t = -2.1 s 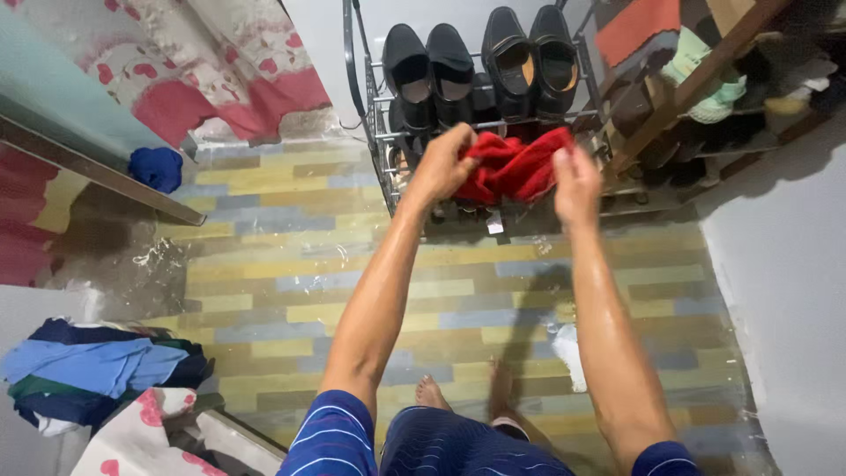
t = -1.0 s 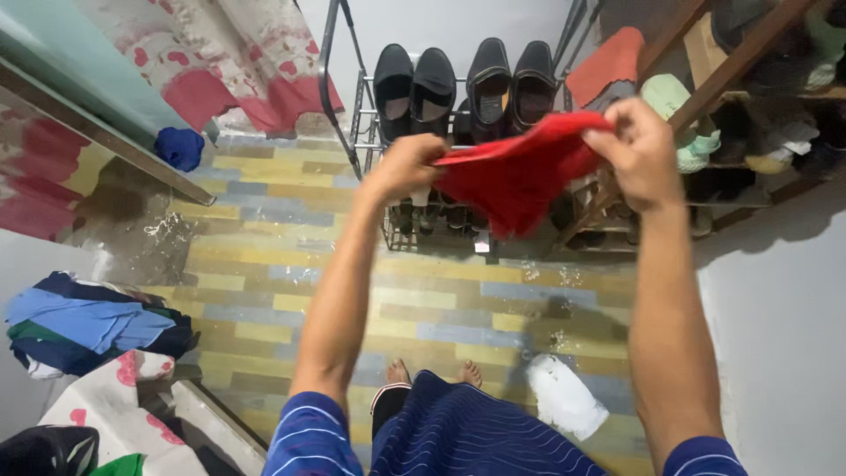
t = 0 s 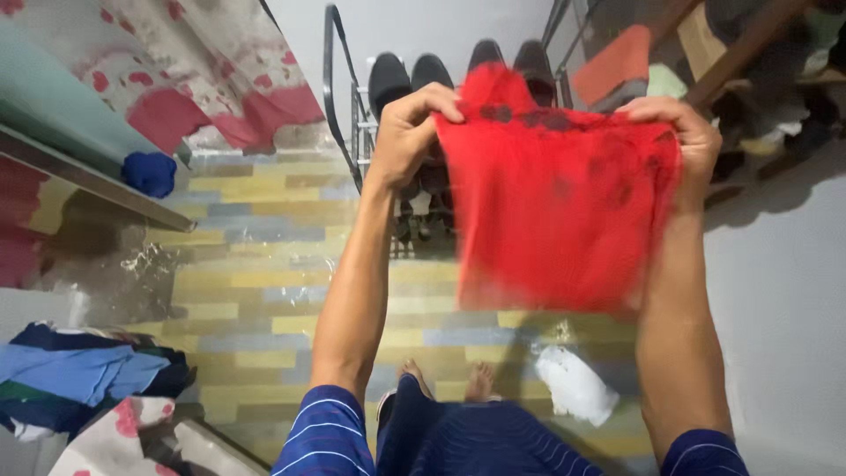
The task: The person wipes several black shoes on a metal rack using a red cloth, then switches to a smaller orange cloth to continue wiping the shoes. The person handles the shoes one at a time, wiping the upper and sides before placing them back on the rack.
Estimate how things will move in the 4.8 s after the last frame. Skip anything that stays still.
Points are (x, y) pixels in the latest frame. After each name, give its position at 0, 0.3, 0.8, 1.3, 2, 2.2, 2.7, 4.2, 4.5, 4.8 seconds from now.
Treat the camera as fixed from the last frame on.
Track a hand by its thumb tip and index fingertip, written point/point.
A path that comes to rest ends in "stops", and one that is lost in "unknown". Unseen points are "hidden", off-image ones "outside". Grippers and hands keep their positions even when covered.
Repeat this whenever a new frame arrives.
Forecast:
red terry cloth: (558, 205) (547, 96) (505, 53) (471, 153) (515, 62) (506, 9) (504, 7) (478, 56) (533, 97) (515, 70)
left hand: (451, 116)/(455, 116) (430, 51)/(440, 38) (393, 11)/(399, 7) (420, 79)/(424, 92) outside/(438, 6) outside outside outside (437, 38)/(445, 56) (482, 79)/(489, 19)
right hand: (628, 115)/(640, 104) (667, 47)/(672, 39) (620, 2)/(609, 2) (529, 92)/(542, 106) outside outside outside (549, 32)/(537, 26) (552, 37)/(539, 45) (532, 27)/(524, 28)

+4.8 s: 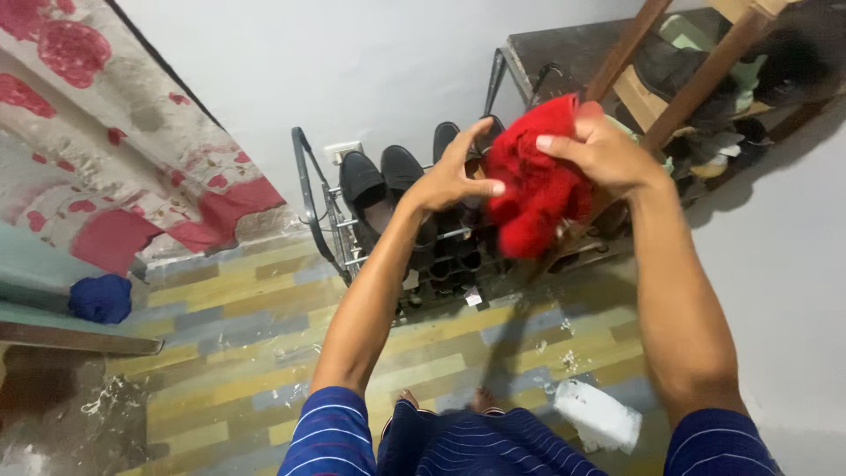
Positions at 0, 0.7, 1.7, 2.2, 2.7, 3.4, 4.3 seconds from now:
red terry cloth: (535, 178) (559, 118) (547, 124) (520, 182) (519, 141) (487, 161) (354, 152)
left hand: (501, 189)/(492, 130) (437, 130)/(441, 122) (405, 94)/(411, 91) (484, 140)/(518, 116) (480, 172)/(489, 143) (450, 129)/(445, 131) (327, 169)/(315, 150)
right hand: (548, 143)/(534, 140) (600, 142)/(615, 80) (700, 130)/(692, 129) (557, 200)/(541, 151) (534, 175)/(534, 126) (560, 162)/(547, 161) (383, 132)/(392, 121)

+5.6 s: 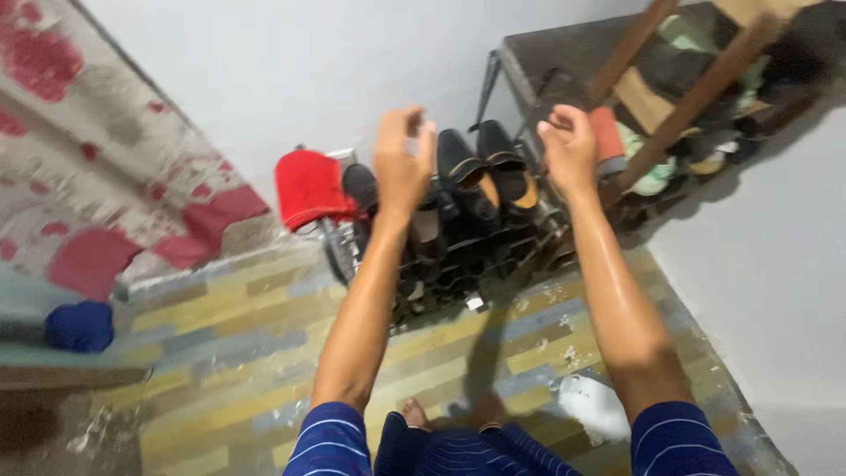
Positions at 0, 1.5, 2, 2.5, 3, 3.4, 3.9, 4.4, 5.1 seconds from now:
small orange and gray cloth: (605, 140) (612, 218) (598, 218) (584, 233) (578, 257) (573, 223) (616, 237) (606, 235) (644, 223)
left hand: (429, 126)/(419, 111) (633, 174)/(650, 161) (500, 133)/(502, 128) (610, 217)/(625, 196) (597, 217)/(585, 198) (594, 207)/(594, 172) (561, 233)/(575, 230) (541, 223)/(578, 231) (600, 213)/(622, 164)
right hand: (542, 127)/(556, 109) (666, 193)/(657, 183) (749, 180)/(743, 197) (631, 198)/(628, 187) (616, 220)/(618, 200) (616, 246)/(605, 210) (668, 251)/(674, 224) (676, 225)/(692, 221) (722, 206)/(745, 194)

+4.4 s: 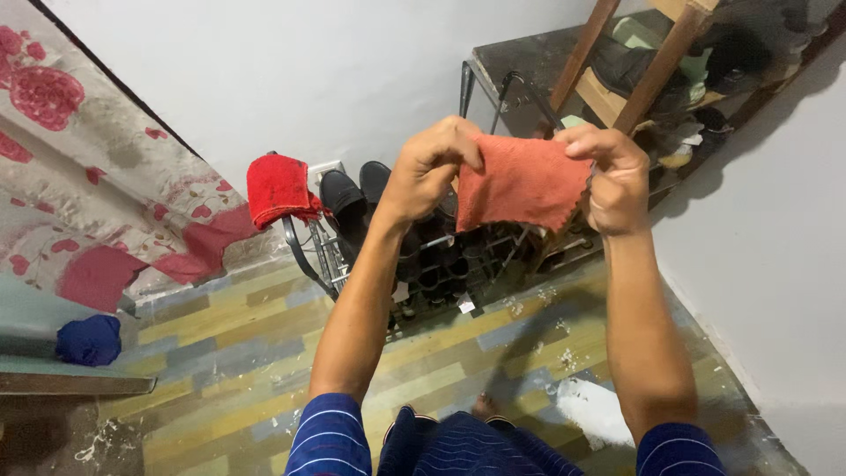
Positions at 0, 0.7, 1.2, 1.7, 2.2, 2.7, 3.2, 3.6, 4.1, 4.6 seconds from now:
small orange and gray cloth: (521, 182) (551, 167) (554, 152) (520, 130) (547, 120) (504, 131) (501, 141) (516, 149) (580, 137) (576, 120)
black loafer with tan strap: hidden hidden (465, 180) (465, 180) (465, 180) (465, 167) (463, 169) (473, 160) (513, 115) (515, 158)
left hand: (455, 169)/(477, 166) (495, 150)/(503, 106) (502, 117)/(516, 107) (494, 88)/(509, 91) (523, 120)/(531, 103) (480, 171)/(479, 186) (480, 159)/(486, 180) (474, 169)/(484, 173) (486, 132)/(519, 132) (508, 137)/(567, 157)
right hand: (573, 164)/(577, 154) (607, 144)/(616, 127) (613, 120)/(619, 104) (571, 121)/(548, 111) (546, 124)/(551, 110) (520, 128)/(525, 116) (515, 138)/(520, 131) (538, 150)/(536, 140) (586, 150)/(616, 134) (522, 146)/(547, 117)

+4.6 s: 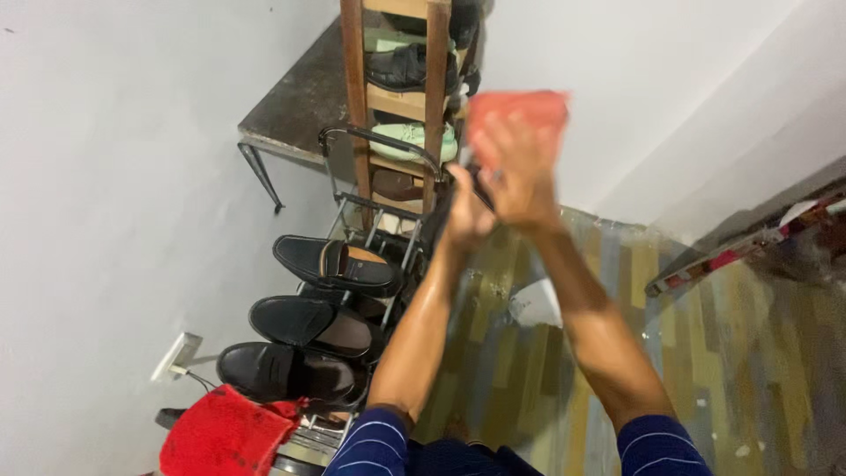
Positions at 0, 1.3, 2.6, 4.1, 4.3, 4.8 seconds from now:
small orange and gray cloth: (518, 122) (604, 111) (559, 179) (476, 174) (507, 164) (512, 166)
black loafer with tan strap: (478, 182) (535, 185) (521, 145) (437, 81) (432, 105) (420, 115)
left hand: (452, 168)/(500, 154) (485, 199)/(544, 194) (466, 164)/(518, 158) (414, 112)/(465, 106) (417, 124)/(459, 107) (488, 151)/(482, 140)
right hand: (481, 169)/(482, 132) (583, 159)/(609, 117) (532, 211)/(557, 171) (453, 215)/(462, 170) (477, 202)/(496, 161) (497, 187)/(507, 159)

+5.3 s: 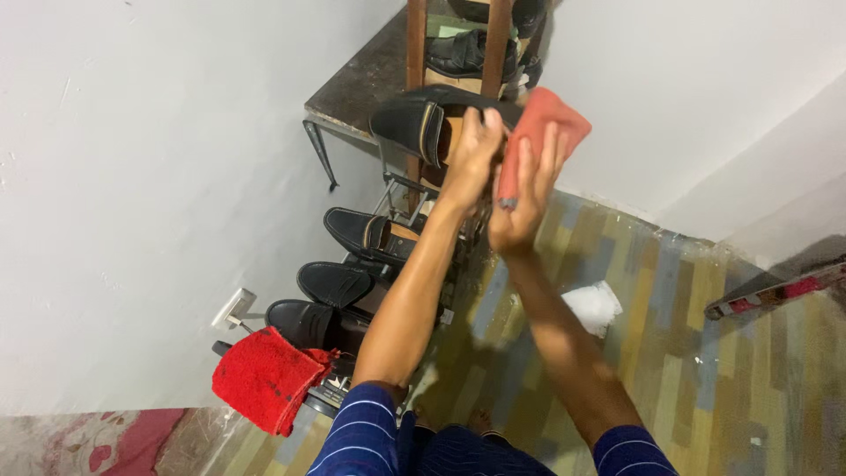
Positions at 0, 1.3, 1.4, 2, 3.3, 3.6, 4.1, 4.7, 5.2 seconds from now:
small orange and gray cloth: (541, 139) (541, 118) (522, 156) (551, 106) (509, 255) (540, 153) (549, 185) (494, 184) (575, 131)
black loafer with tan strap: (434, 122) (485, 126) (498, 126) (493, 157) (477, 130) (487, 124) (461, 141) (487, 108) (522, 154)
left hand: (489, 116)/(501, 120) (472, 125)/(474, 127) (462, 127)/(476, 112) (444, 176)/(470, 141) (501, 147)/(502, 140) (527, 192)/(523, 193) (425, 151)/(480, 137) (423, 164)/(525, 138) (474, 178)/(527, 169)
right hand: (507, 180)/(523, 136) (510, 181)/(528, 123) (503, 196)/(523, 137) (569, 123)/(527, 98) (558, 223)/(515, 207) (538, 196)/(539, 137) (582, 169)/(564, 172) (516, 163)/(519, 143) (560, 134)/(584, 86)

